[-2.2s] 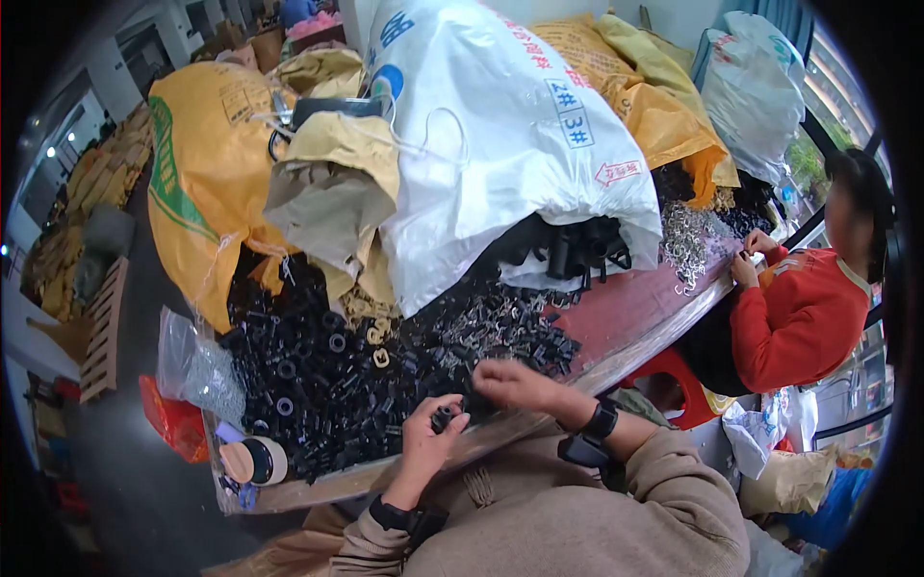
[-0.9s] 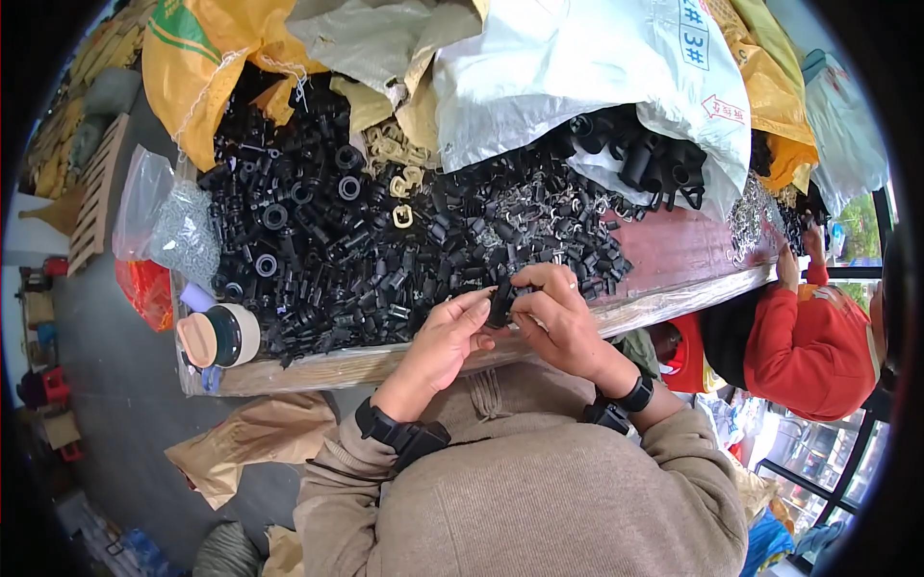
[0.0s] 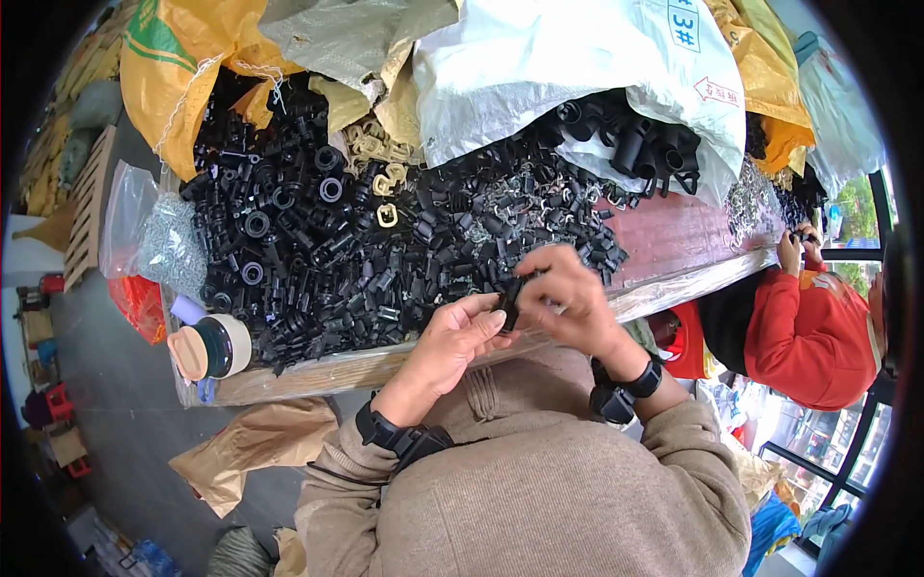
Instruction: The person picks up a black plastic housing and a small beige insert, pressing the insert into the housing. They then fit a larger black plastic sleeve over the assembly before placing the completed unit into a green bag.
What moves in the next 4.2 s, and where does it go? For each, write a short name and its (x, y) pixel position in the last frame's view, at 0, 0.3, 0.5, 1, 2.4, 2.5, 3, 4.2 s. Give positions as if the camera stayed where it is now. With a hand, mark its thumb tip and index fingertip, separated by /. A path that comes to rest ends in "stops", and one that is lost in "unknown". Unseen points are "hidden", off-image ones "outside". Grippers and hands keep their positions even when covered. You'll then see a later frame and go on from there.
black plastic housing: (510, 301) (503, 293) (503, 295) (499, 302) (495, 281) (494, 280) (507, 299) (502, 305)
small metal clip: hidden hidden hidden (552, 219) (517, 292) (514, 291) (523, 304) hidden
left hand: (497, 313)/(509, 302) (491, 300)/(504, 292) (491, 301)/(504, 293) (488, 308)/(500, 298) (479, 293)/(496, 276) (479, 290)/(496, 273) (489, 308)/(510, 294) (493, 322)/(503, 309)
right hand: (528, 300)/(534, 292) (554, 221)/(557, 210) (550, 221)/(554, 211) (560, 223)/(564, 219) (531, 271)/(528, 278) (529, 274)/(524, 279) (534, 301)/(532, 302) (516, 323)/(525, 306)

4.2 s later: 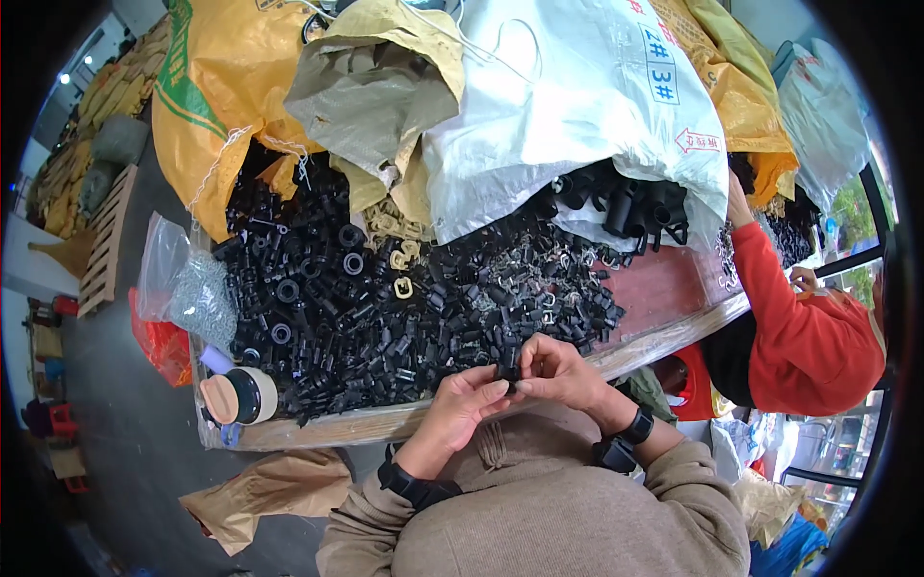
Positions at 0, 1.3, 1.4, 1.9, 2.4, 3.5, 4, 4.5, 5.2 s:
black plastic housing: (508, 366) (523, 370) (544, 370) (570, 327) (534, 355) (492, 358) (487, 351) (500, 358) (523, 347)
small beige insert: hidden hidden hidden (604, 325) (542, 370) (491, 353) (483, 344) (499, 355) (523, 356)
left hand: (501, 381)/(510, 370) (520, 390)/(522, 357) (541, 387)/(543, 353) (566, 343)/(565, 321) (528, 374)/(529, 355) (486, 357)/(490, 347) (479, 348)/(486, 342) (493, 358)/(496, 347) (521, 360)/(524, 346)
right hand: (521, 382)/(529, 366) (533, 351)/(525, 357) (551, 351)/(541, 358) (615, 322)/(606, 324) (551, 368)/(549, 368) (598, 298)/(607, 288) (586, 301)/(597, 293) (597, 303)/(600, 303) (548, 354)/(540, 340)

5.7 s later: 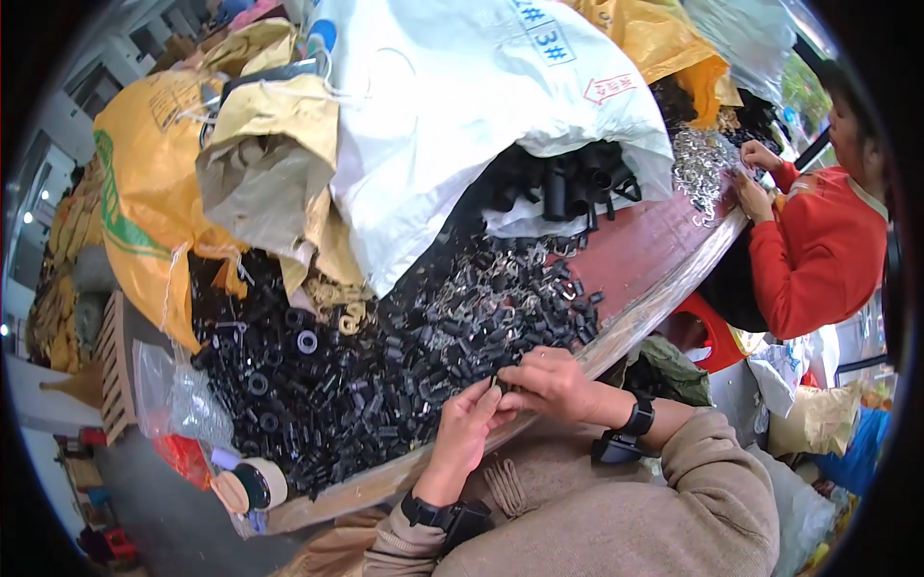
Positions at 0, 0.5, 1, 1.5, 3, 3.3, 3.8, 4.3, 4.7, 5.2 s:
black plastic housing: (501, 384) (491, 391) (498, 386) (495, 401) (512, 410) (520, 413) (513, 415) (511, 399) (520, 420) hidden
large black plastic sleeve: hidden hidden (544, 362) (536, 391) (542, 415) (548, 420) (545, 424) (539, 409) (541, 426) (535, 439)
left hand: (494, 391)/(505, 381) (484, 393)/(494, 386) (487, 396)/(492, 376) (499, 406)/(502, 387) (525, 426)/(508, 378) (528, 430)/(512, 382) (531, 433)/(509, 380) (524, 420)/(504, 377) (483, 397)/(471, 362) (503, 375)/(518, 343)
right hand: (508, 396)/(506, 374) (545, 221)/(551, 194) (569, 367)/(554, 329) (550, 412)/(535, 371) (557, 457)/(498, 381) (561, 462)/(506, 383) (572, 456)/(510, 372) (566, 422)/(502, 366) (559, 430)/(503, 395) (554, 443)/(519, 423)

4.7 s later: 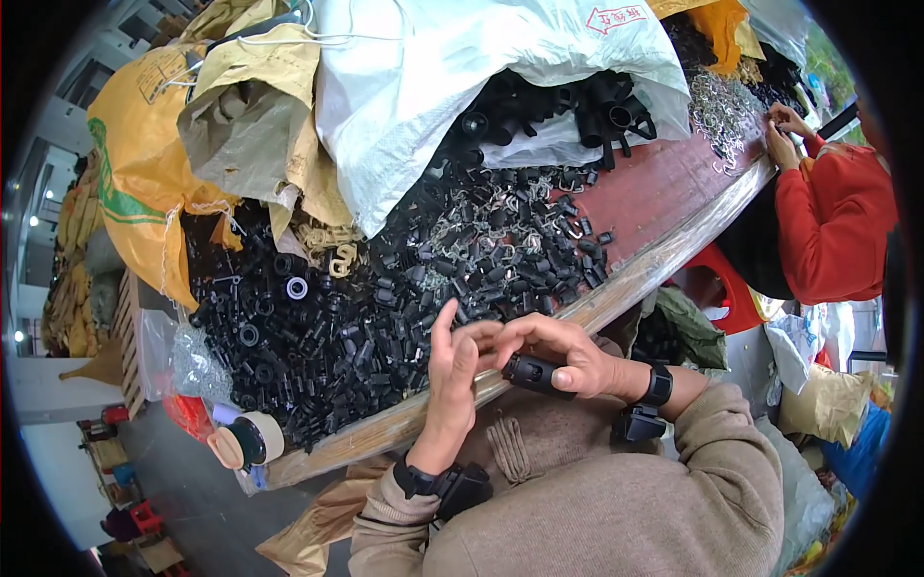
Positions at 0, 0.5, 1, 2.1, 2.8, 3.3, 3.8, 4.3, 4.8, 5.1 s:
black plastic housing: hidden hidden hidden (423, 368) (440, 366) (428, 367) (434, 371) (454, 346) (470, 352) (474, 355)
left hand: (475, 339)/(468, 302) (496, 316)/(517, 282) (325, 348)/(302, 331) (419, 388)/(417, 354) (468, 345)/(459, 342) (461, 350)/(458, 350) (463, 354)/(456, 350) (445, 354)/(460, 328) (455, 359)/(469, 338) (467, 367)/(483, 345)
right hand: (556, 381)/(498, 338) (550, 397)/(515, 370) (670, 391)/(658, 356) (467, 329)/(473, 325) (467, 329)/(471, 343) (466, 343)/(466, 351) (470, 348)/(472, 356) (480, 359)/(480, 352) (485, 369)/(487, 360) (487, 376)/(497, 367)

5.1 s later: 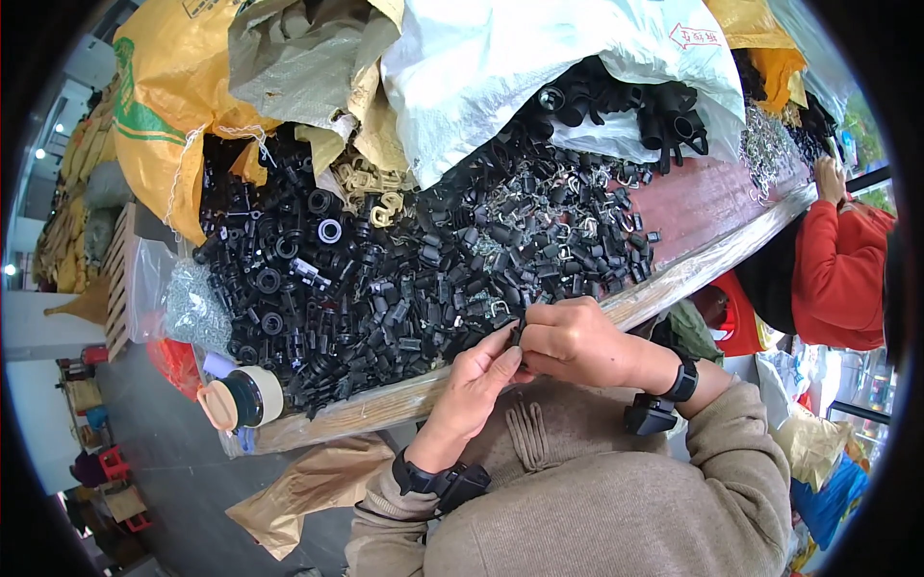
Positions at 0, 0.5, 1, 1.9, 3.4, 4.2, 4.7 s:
black plastic housing: (518, 333) (513, 324) (507, 322) (497, 318) (520, 319) (533, 333) (496, 325)
small metal clip: hidden hidden (561, 220) (562, 223) (540, 322) hidden hidden
right hand: (531, 356)/(542, 348) (558, 243)/(561, 235) (570, 226)/(575, 227) (575, 225)/(578, 225) (548, 317)/(558, 318) (546, 345)/(556, 336) (547, 348)/(553, 332)

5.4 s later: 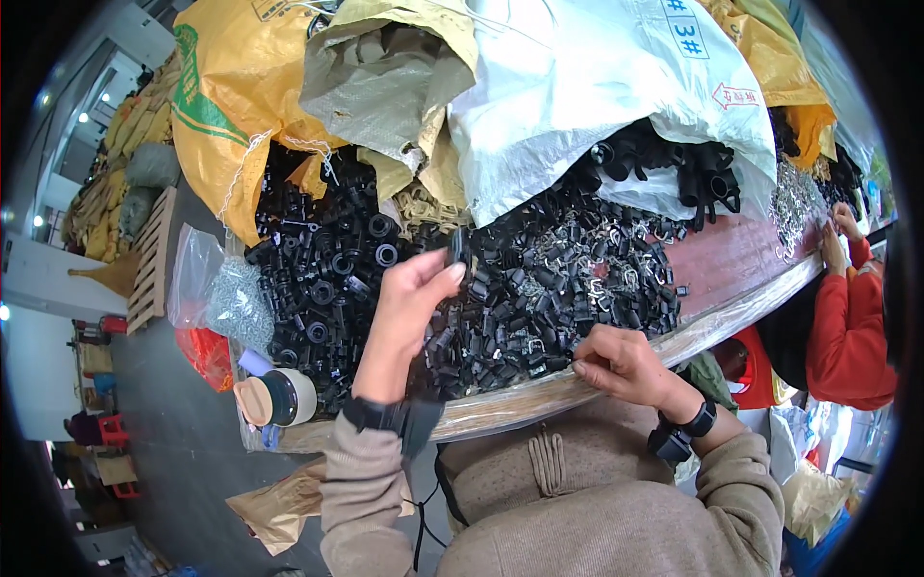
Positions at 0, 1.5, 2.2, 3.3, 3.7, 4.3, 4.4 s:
black plastic housing: (458, 252) (546, 411) (516, 351) (553, 352) (560, 362) (565, 352) (567, 352)
small beige insert: hidden (557, 406) (516, 361) (548, 357) (551, 358) (559, 367) (559, 367)
left hand: (459, 269)/(465, 258) (546, 396)/(560, 396) (504, 365)/(518, 353) (543, 361)/(552, 345) (551, 363)/(566, 360) (549, 359)/(559, 349) (552, 361)/(561, 349)
right hand: (577, 370)/(583, 359) (574, 418)/(550, 393) (550, 287)/(549, 271) (566, 358)/(562, 334) (569, 369)/(572, 350) (706, 201)/(718, 185) (702, 200)/(714, 184)

